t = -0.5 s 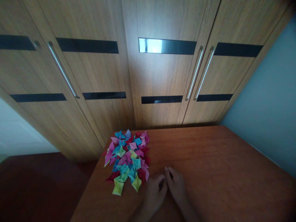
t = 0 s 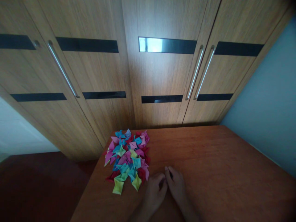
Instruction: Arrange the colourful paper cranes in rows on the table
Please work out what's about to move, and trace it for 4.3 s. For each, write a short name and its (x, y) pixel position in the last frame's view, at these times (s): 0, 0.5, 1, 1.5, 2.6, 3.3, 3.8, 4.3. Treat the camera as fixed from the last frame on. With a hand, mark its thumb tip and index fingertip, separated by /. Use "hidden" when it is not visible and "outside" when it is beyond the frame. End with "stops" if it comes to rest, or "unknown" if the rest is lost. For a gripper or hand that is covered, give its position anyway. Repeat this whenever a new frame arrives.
left hand: (165, 181)/(168, 186) (165, 182)/(167, 186) (166, 183)/(168, 186) (165, 183)/(167, 187) (165, 183)/(167, 187) (150, 189)/(155, 185) (140, 186)/(143, 184) (141, 187)/(144, 186)
right hand: (166, 169)/(166, 177) (166, 169)/(165, 177) (166, 169)/(166, 178) (166, 168)/(166, 178) (166, 169)/(166, 177) (165, 160)/(165, 167) stops

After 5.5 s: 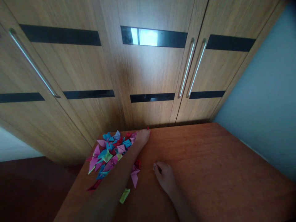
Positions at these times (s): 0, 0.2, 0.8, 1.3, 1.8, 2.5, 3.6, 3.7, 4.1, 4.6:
red paper crane: (137, 163) (137, 163) (137, 163) (137, 163) (137, 162) (142, 161) (155, 155) (155, 143) (156, 130) (155, 130)
left hand: (151, 136)/(149, 133) (150, 135)/(149, 133) (145, 133)/(146, 131) (130, 168)/(133, 164) (133, 156)/(135, 159) (137, 157)/(140, 159) (152, 158)/(154, 158) (152, 146)/(154, 146) (155, 130)/(156, 132) (155, 131)/(155, 133)
right hand: (156, 164)/(155, 172) (156, 164)/(155, 172) (156, 164)/(155, 172) (156, 165)/(155, 173) (157, 164)/(156, 172) (157, 164)/(156, 172) (163, 161)/(158, 163) (160, 162)/(157, 163) (157, 164)/(155, 167) (158, 163)/(155, 168)

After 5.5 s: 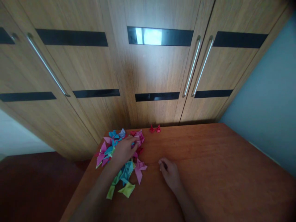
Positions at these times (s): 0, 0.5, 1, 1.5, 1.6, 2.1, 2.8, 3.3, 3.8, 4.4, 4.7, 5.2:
red paper crane: (104, 179) (105, 179) (104, 179) (125, 153) (139, 149) (164, 129) (163, 126) (165, 129) stops
red paper crane: (140, 151) (140, 151) (140, 151) (140, 151) (140, 151) (140, 151) (140, 151) (140, 151) (140, 151) (140, 151) (140, 151) (148, 150)
left hand: (137, 142)/(140, 141) (97, 182)/(101, 176) (97, 185)/(100, 182) (120, 161)/(122, 157) (135, 151)/(138, 149) (164, 132)/(165, 134) (166, 131)/(164, 128) (164, 129)/(164, 130) (140, 136)/(141, 136) (133, 151)/(135, 151) (134, 150)/(137, 151) (140, 151)/(144, 150)
right hand: (161, 162)/(159, 165) (162, 164)/(159, 166) (162, 164)/(159, 167) (161, 164)/(158, 166) (161, 164)/(159, 167) (161, 163)/(158, 165) (161, 162)/(158, 164) (161, 163)/(158, 165) (161, 163)/(158, 165) (162, 163)/(159, 166) (161, 163)/(159, 166) (157, 155)/(155, 151)

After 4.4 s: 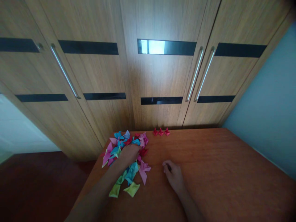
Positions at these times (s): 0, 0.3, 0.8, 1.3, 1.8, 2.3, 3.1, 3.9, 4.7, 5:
red paper crane: (143, 152) (144, 152) (152, 151) (162, 158) (169, 138) (174, 132) (173, 130) (172, 132) stops
left hand: (137, 152)/(140, 152) (139, 151)/(141, 152) (145, 151)/(149, 151) (158, 160)/(160, 159) (167, 139)/(169, 140) (174, 131)/(175, 134) (175, 132)/(174, 133) (145, 155)/(147, 147) (117, 161)/(120, 155) (118, 160)/(120, 156)
right hand: (165, 165)/(163, 167) (164, 165)/(162, 167) (161, 156)/(159, 152) (166, 154)/(161, 154) (171, 150)/(167, 150) (166, 154)/(163, 154) stops

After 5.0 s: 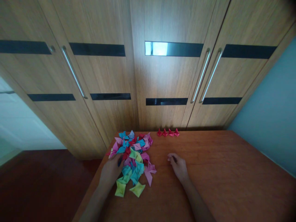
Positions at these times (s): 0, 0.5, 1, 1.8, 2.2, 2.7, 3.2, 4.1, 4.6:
red paper crane: (133, 141) (133, 141) (133, 141) (135, 134) (152, 150) (160, 158) (187, 134) (182, 133) (182, 132)
left hand: (123, 159)/(125, 155) (125, 163)/(128, 159) (130, 147)/(130, 143) (135, 132)/(136, 132) (150, 146)/(149, 145) (156, 156)/(156, 154) (149, 160)/(153, 158) (151, 162)/(155, 162) (152, 163)/(156, 162)
right hand: (171, 156)/(168, 157) (171, 156)/(168, 157) (171, 156)/(168, 157) (171, 155)/(168, 156) (162, 164)/(160, 156) (166, 165)/(162, 163) (188, 135)/(190, 136) (184, 135)/(185, 134) (184, 135)/(184, 134)

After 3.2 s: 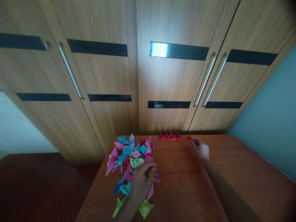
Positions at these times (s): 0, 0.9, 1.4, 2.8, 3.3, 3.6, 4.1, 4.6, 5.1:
red paper crane: (190, 139) (184, 137) stops
red paper crane: (142, 141) (142, 141) (142, 141) hidden (148, 145) (158, 164) (163, 171) (191, 141) (191, 139)
left hand: (154, 168)/(157, 167) (156, 171)/(160, 171) (156, 172)/(160, 171) (146, 138)/(145, 134) (145, 143)/(146, 140) (152, 162)/(154, 160) (158, 170)/(161, 167) (155, 168)/(160, 166) (156, 171)/(161, 168)
right hand: (191, 140)/(193, 141) (186, 139)/(187, 139) (186, 140)/(186, 138) (180, 156)/(178, 156) (180, 157)/(178, 156) (177, 162)/(175, 160) (168, 175)/(166, 173) (194, 145)/(193, 147) (191, 141)/(193, 143)

